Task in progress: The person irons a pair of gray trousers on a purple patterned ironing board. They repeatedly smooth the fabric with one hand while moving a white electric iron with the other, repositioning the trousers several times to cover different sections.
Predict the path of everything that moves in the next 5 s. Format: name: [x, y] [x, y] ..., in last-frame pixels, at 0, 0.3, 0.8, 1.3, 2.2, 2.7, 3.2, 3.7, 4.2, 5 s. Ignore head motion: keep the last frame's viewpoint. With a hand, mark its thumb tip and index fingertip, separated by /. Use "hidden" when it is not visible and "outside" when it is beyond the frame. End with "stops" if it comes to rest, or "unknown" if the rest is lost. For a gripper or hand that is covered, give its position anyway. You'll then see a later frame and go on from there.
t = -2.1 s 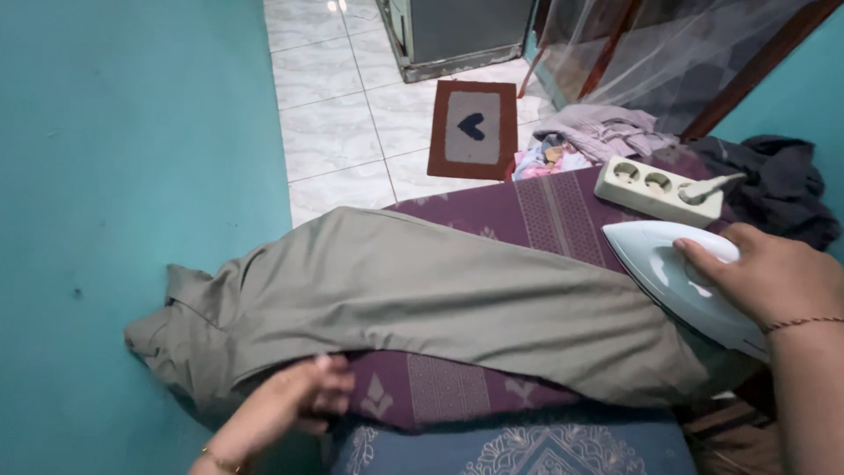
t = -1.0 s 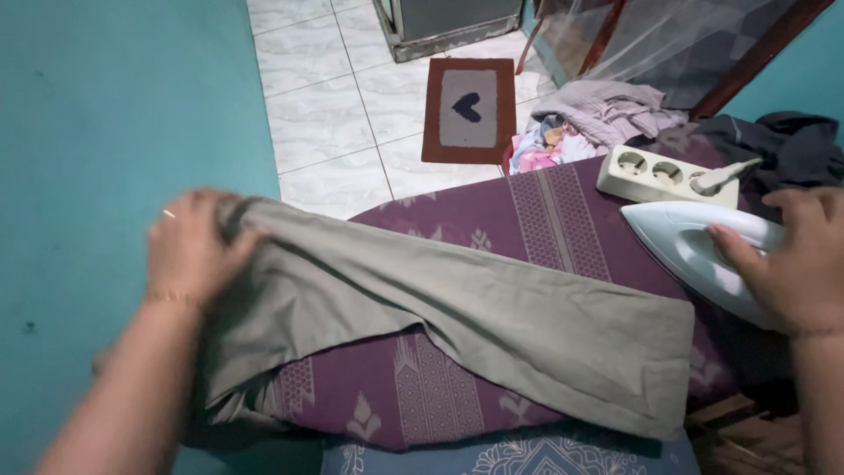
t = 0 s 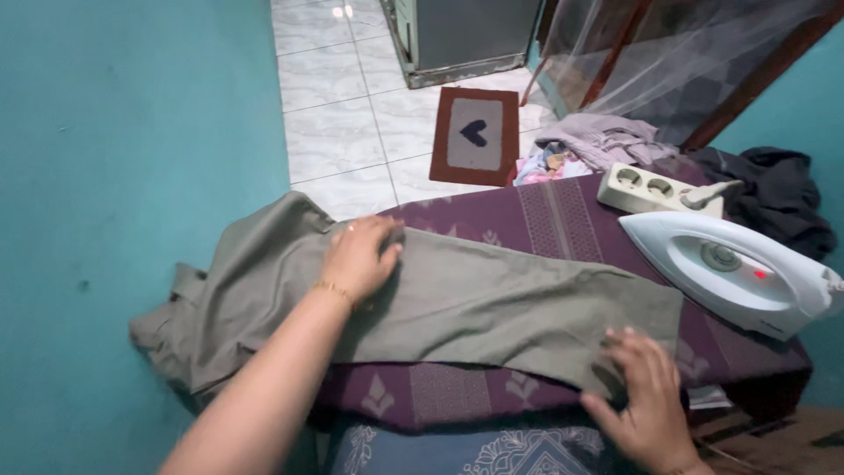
gray trousers: [402, 297] [387, 300] [378, 268] [384, 298] [357, 296] [361, 294] [350, 296] [360, 294] stops
white electric iron: [728, 270] [728, 270] [728, 270] [708, 267] [485, 314] [430, 288] [417, 300] [475, 357] [607, 341] [506, 389]
left hand: [398, 246]/[398, 228] [388, 233]/[378, 227] [450, 334]/[425, 270] [336, 384]/[329, 366] [284, 333]/[300, 340] [277, 336]/[296, 341] [268, 336]/[291, 334] [258, 336]/[283, 330] stops
right hand: [583, 392]/[608, 349] [655, 410]/[647, 384] [574, 310]/[584, 257] [699, 267]/[732, 253] [488, 306]/[520, 281] [422, 277]/[463, 260] [407, 290]/[449, 272] [477, 352]/[513, 326] [616, 327]/[652, 309] [500, 385]/[541, 362]

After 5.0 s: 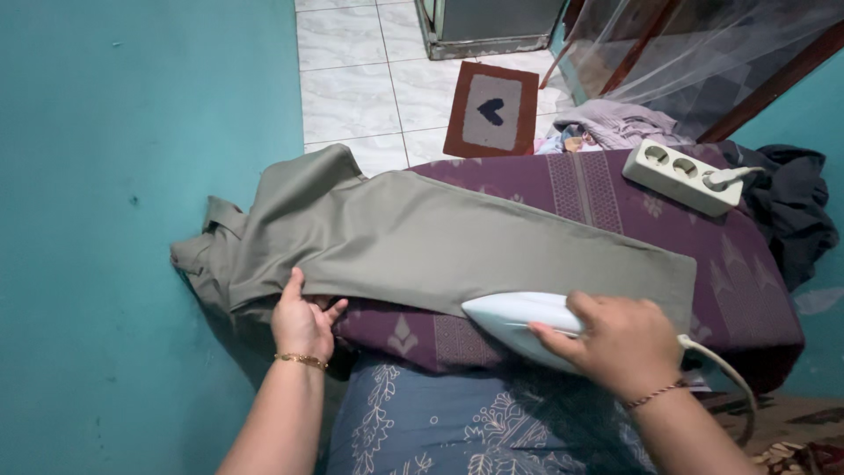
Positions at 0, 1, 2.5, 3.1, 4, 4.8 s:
white electric iron: [547, 327] [679, 352] [511, 220] [446, 202] [689, 276] [611, 262]
left hand: [295, 269]/[314, 266] [298, 266]/[317, 265] [367, 296]/[368, 299] [368, 294]/[371, 304] [369, 292]/[368, 294] [367, 291]/[367, 295]
right hand: [534, 330]/[573, 313] [678, 346]/[722, 349] [498, 201]/[540, 198] [431, 187]/[468, 175] [691, 258]/[734, 264] [603, 247]/[640, 242]

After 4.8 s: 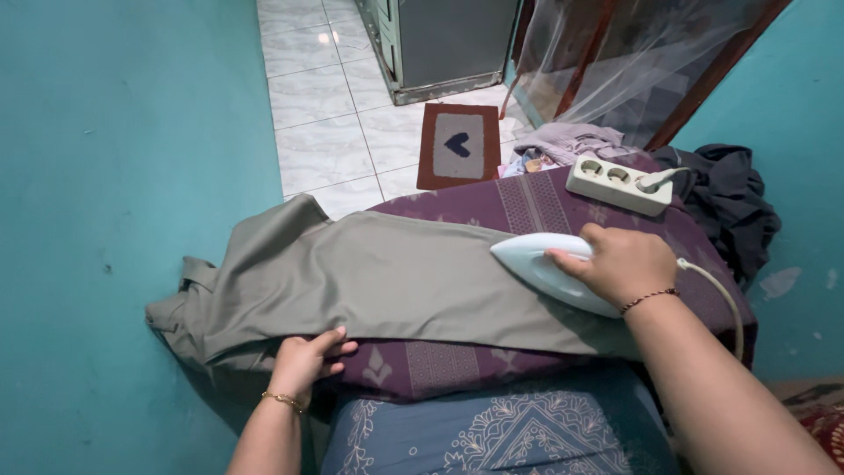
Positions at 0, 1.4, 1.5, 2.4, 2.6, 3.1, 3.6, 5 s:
white electric iron: [561, 269] [515, 262] [515, 258] [441, 245] [532, 263] [608, 324] [566, 338] [551, 349]
left hand: [340, 330]/[342, 334] [310, 309]/[333, 321] [310, 308]/[332, 321] [310, 309]/[328, 323] [309, 310]/[324, 325] [310, 309]/[326, 326] [305, 311]/[323, 325] [251, 317]/[273, 320]
right hand: [550, 257]/[585, 247] [501, 247]/[539, 240] [500, 241]/[540, 240] [425, 232]/[460, 224] [521, 244]/[557, 239] [610, 321]/[640, 297] [558, 338]/[589, 315] [544, 348]/[582, 328]

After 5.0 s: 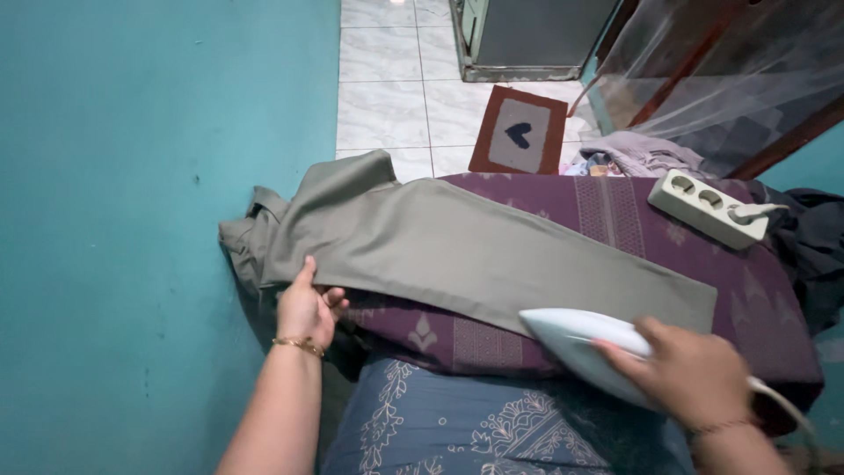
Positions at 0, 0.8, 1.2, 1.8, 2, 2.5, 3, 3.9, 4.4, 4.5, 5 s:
white electric iron: [607, 352] [534, 315] [678, 355] [552, 276] [516, 264] [483, 213] [507, 286] [641, 330] [670, 299] [641, 285] [545, 240]
left hand: [309, 257]/[326, 264] [301, 258]/[321, 270] [354, 269]/[358, 297] [371, 286]/[356, 314] [373, 286]/[356, 315] stops
right hand: [601, 350]/[643, 338] [524, 308]/[560, 293] [682, 344]/[727, 351] [542, 260]/[578, 253] [504, 249]/[537, 235] [466, 197]/[508, 194] [498, 278]/[534, 261] [639, 321]/[677, 314] [668, 281]/[708, 282] [639, 270]/[681, 270] [534, 226]/[573, 223]

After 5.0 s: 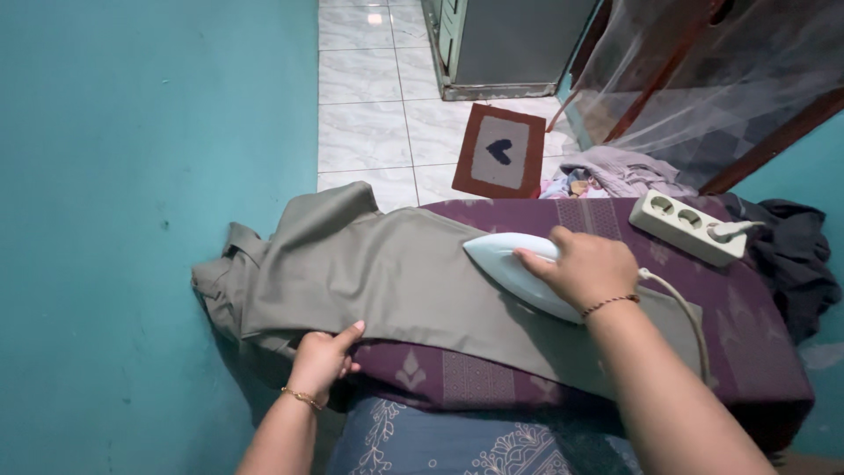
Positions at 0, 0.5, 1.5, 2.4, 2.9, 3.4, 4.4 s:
white electric iron: [530, 270] [446, 234] [671, 361] [579, 383] [547, 292] [445, 322] [647, 334]
left hand: [359, 323]/[342, 356] [358, 324]/[342, 357] [363, 320]/[348, 348] [356, 315]/[348, 340] [354, 316]/[346, 341] [281, 297]/[292, 335] [260, 298]/[281, 329]
right hand: [518, 258]/[557, 252] [435, 222]/[472, 209] [657, 333]/[694, 330] [563, 373]/[595, 352] [530, 263]/[570, 261] [448, 318]/[485, 301] [634, 311]/[676, 307]

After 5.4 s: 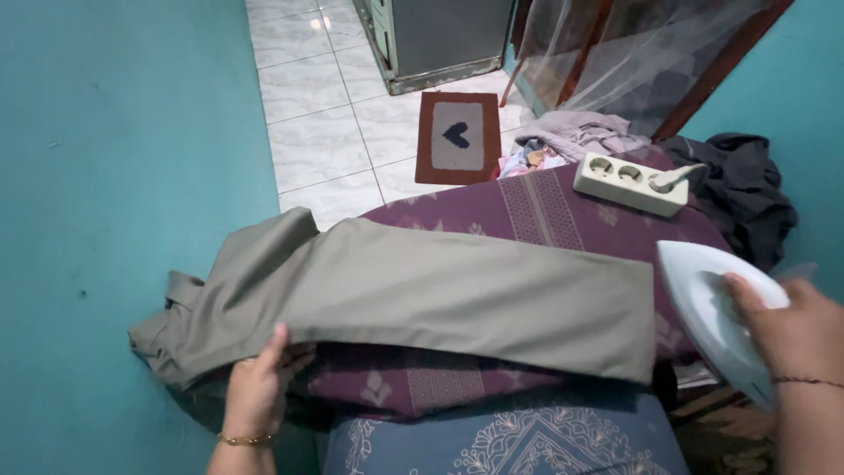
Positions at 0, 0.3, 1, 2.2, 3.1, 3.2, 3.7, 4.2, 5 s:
gray trousers: [363, 288] [350, 284] [312, 224] [291, 318] [409, 312] [421, 324] [414, 356] [397, 339] [414, 294]
white electric iron: [728, 314] [674, 274] hidden [615, 280] stops
left hand: [279, 330]/[298, 337] [265, 312]/[288, 307] [251, 244]/[312, 258] [227, 362]/[300, 330] [222, 348]/[233, 351] [185, 357]/[201, 345] [211, 386]/[175, 359] [251, 310]/[226, 313] [275, 310]/[241, 313]
right hand: [725, 281]/[779, 305] [692, 256]/[736, 250] [507, 125]/[524, 98] [419, 336]/[409, 328] [629, 328]/[630, 302] [648, 330]/[652, 306] [678, 359]/[689, 326] [516, 289]/[526, 274] [471, 365]/[486, 344]

